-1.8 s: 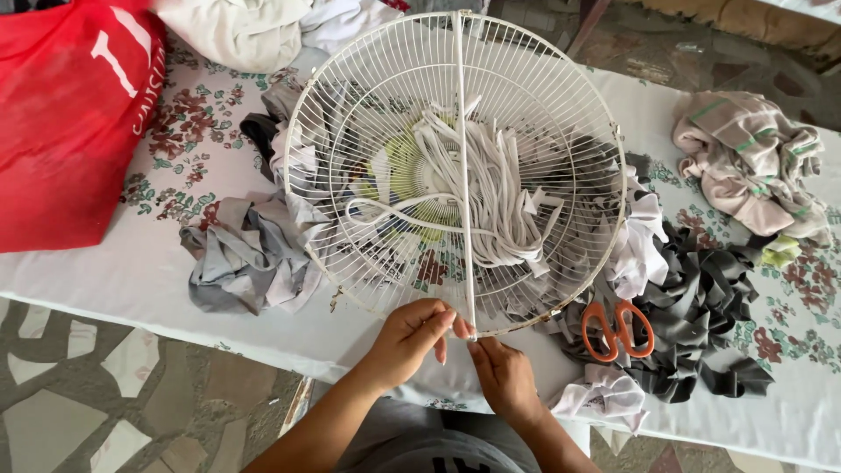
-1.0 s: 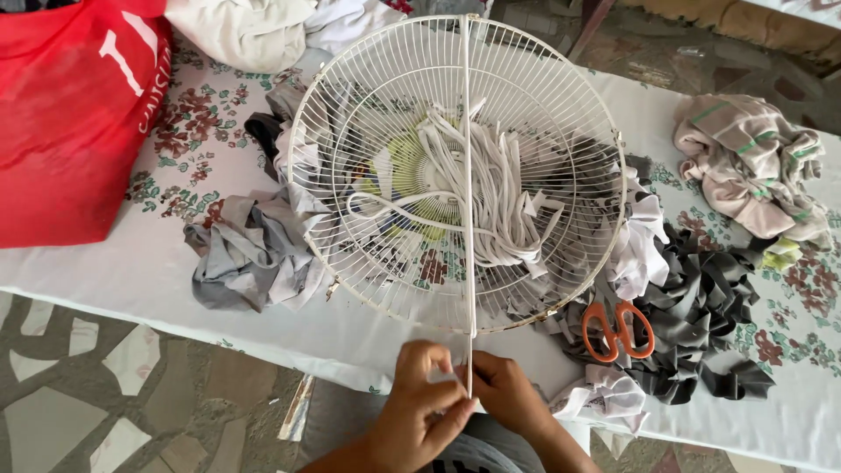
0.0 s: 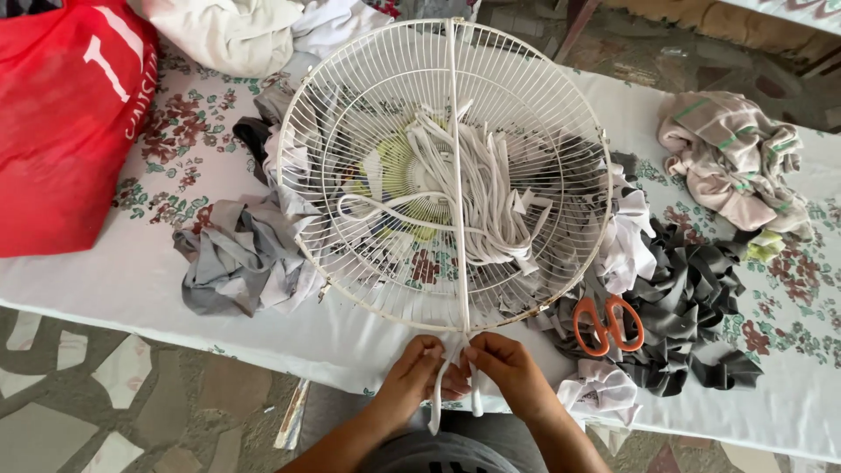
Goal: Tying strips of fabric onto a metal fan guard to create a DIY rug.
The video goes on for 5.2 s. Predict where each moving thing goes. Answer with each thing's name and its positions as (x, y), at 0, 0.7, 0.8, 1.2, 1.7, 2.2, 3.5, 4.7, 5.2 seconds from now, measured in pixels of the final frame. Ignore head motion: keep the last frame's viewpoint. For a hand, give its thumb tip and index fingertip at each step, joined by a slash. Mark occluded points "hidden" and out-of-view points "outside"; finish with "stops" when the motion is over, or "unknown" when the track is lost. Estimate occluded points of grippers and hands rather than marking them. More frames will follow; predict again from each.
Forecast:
left hand: (436, 348)/(450, 349) (464, 343)/(467, 355) (463, 342)/(463, 361) (461, 372)/(457, 371) (470, 384)/(460, 386) (463, 353)/(469, 348) (468, 348)/(477, 348) (464, 370)/(457, 362) (451, 371)/(440, 371)
right hand: (471, 352)/(467, 364) (482, 343)/(469, 342) (480, 345)/(468, 346) (469, 352)/(461, 342) (472, 361)/(468, 349) (478, 355)/(479, 356) (489, 347)/(490, 340) (480, 367)/(477, 347) (485, 364)/(487, 349)

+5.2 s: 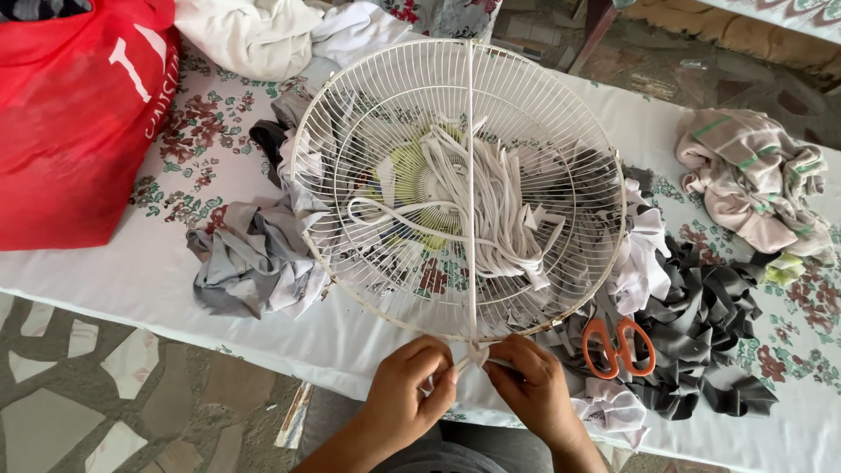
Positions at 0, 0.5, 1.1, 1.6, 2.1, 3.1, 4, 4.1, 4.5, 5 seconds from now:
white fabric strip: (394, 214) (394, 214) (394, 214) (394, 214) (394, 214) (404, 213) (527, 234) (554, 238) (487, 254) (488, 254)
left hand: (456, 377)/(445, 377) (462, 379)/(450, 357) (469, 378)/(471, 369) (430, 378)/(424, 393) (370, 323)/(364, 358) (419, 253)/(430, 237) (405, 237)/(400, 218) (365, 223)/(360, 199) (294, 210)/(291, 204) (345, 284)/(362, 284)
right hand: (490, 370)/(492, 355) (477, 366)/(479, 353) (481, 361)/(482, 348) (484, 359)/(490, 350) (519, 351)/(527, 348) (474, 352)/(455, 316) (625, 226)/(598, 223) (673, 211)/(642, 199) (548, 252)/(528, 247) (519, 304)/(504, 296)

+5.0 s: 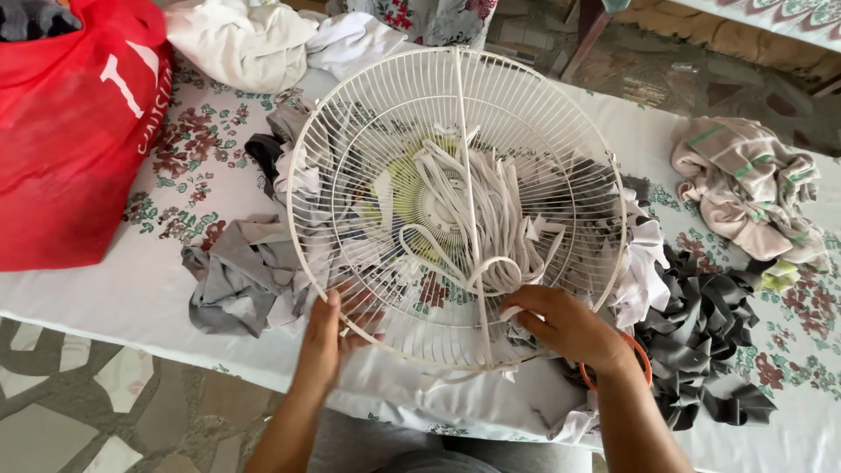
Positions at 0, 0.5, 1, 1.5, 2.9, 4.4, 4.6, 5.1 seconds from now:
white wire fan guard: (456, 208) (450, 202) (452, 220) (445, 253) (455, 236) stops
white fabric strip: (489, 265) (477, 282) (475, 255) (502, 203) (449, 153) (450, 155) (450, 157) (454, 112)
left hand: (344, 296)/(361, 295) (382, 316)/(347, 279) (284, 206)/(301, 179) (307, 174)/(319, 164) (451, 115)/(457, 119) (452, 85)/(445, 106) (456, 88)/(448, 94) outside
right hand: (520, 315)/(504, 308) (524, 293)/(506, 281) (582, 282)/(551, 258) (575, 164)/(550, 179) (443, 174)/(431, 182) (453, 90)/(443, 99) (454, 87)/(443, 97) (447, 172)/(448, 176)

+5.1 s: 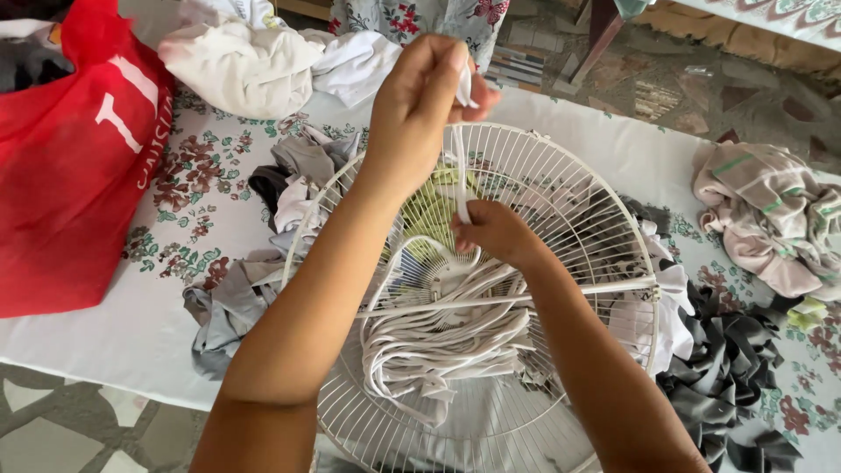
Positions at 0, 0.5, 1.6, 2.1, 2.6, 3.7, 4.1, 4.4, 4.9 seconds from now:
white fabric strip: (460, 171) (459, 199) (442, 208) (438, 190) (395, 200) (441, 275) (462, 299) (466, 286) (455, 284)
left hand: (454, 57)/(469, 68) (463, 293)/(449, 273) (455, 295)/(434, 282) (468, 243)/(458, 247) (329, 146)/(359, 149) outside outside outside/(491, 472) outside/(466, 453)
right hand: (452, 224)/(454, 226) (469, 258)/(451, 246) (473, 246)/(459, 247) (439, 291)/(430, 277) (430, 353)/(425, 324) (504, 380)/(497, 399) (491, 387)/(483, 347) (481, 404)/(475, 404) (467, 453)/(482, 454)

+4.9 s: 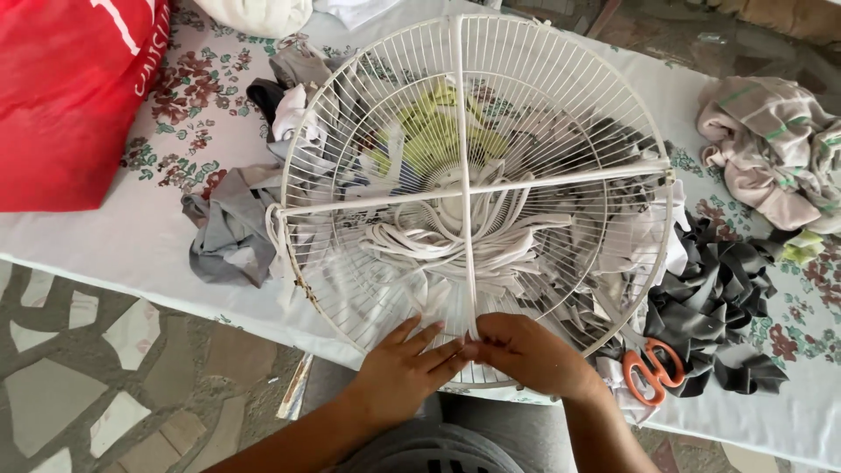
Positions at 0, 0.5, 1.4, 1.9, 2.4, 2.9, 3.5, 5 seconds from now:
white wire fan guard: (476, 197) (486, 144) stops
white fabric strip: (467, 191) (497, 143) (501, 150) (502, 150) (498, 152) (498, 153) (494, 153) (498, 159)
left hand: (433, 375)/(467, 353) (432, 293)/(448, 279) (468, 318)/(482, 318) (471, 303)/(480, 297) (460, 306)/(465, 302) (463, 311)/(463, 304) (474, 309)/(480, 302) (481, 315)/(497, 322)
right hand: (469, 346)/(483, 351) (476, 262)/(472, 273) (502, 260)/(492, 255) (493, 261)/(477, 248) (490, 287)/(475, 274) (497, 286)/(481, 275) (486, 297)/(478, 288) (481, 372)/(472, 357)

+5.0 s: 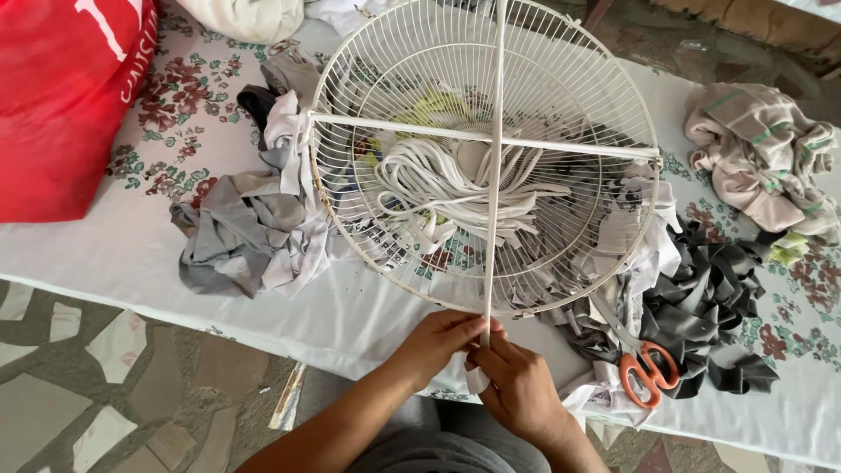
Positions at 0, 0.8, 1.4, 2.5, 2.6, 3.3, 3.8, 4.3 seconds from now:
left hand: (481, 320)/(497, 327) (484, 333)/(487, 336) (471, 330)/(479, 320) (471, 335)/(482, 324) (468, 332)/(479, 326) (479, 336)/(480, 334) (479, 348)/(473, 340) (481, 327)/(469, 327)
right hand: (483, 378)/(473, 363) (488, 258)/(494, 259) (482, 261)/(481, 272) (475, 324)/(484, 324) (476, 336)/(480, 330) (488, 357)/(491, 351) (483, 281)/(493, 279) (479, 290)/(499, 301)

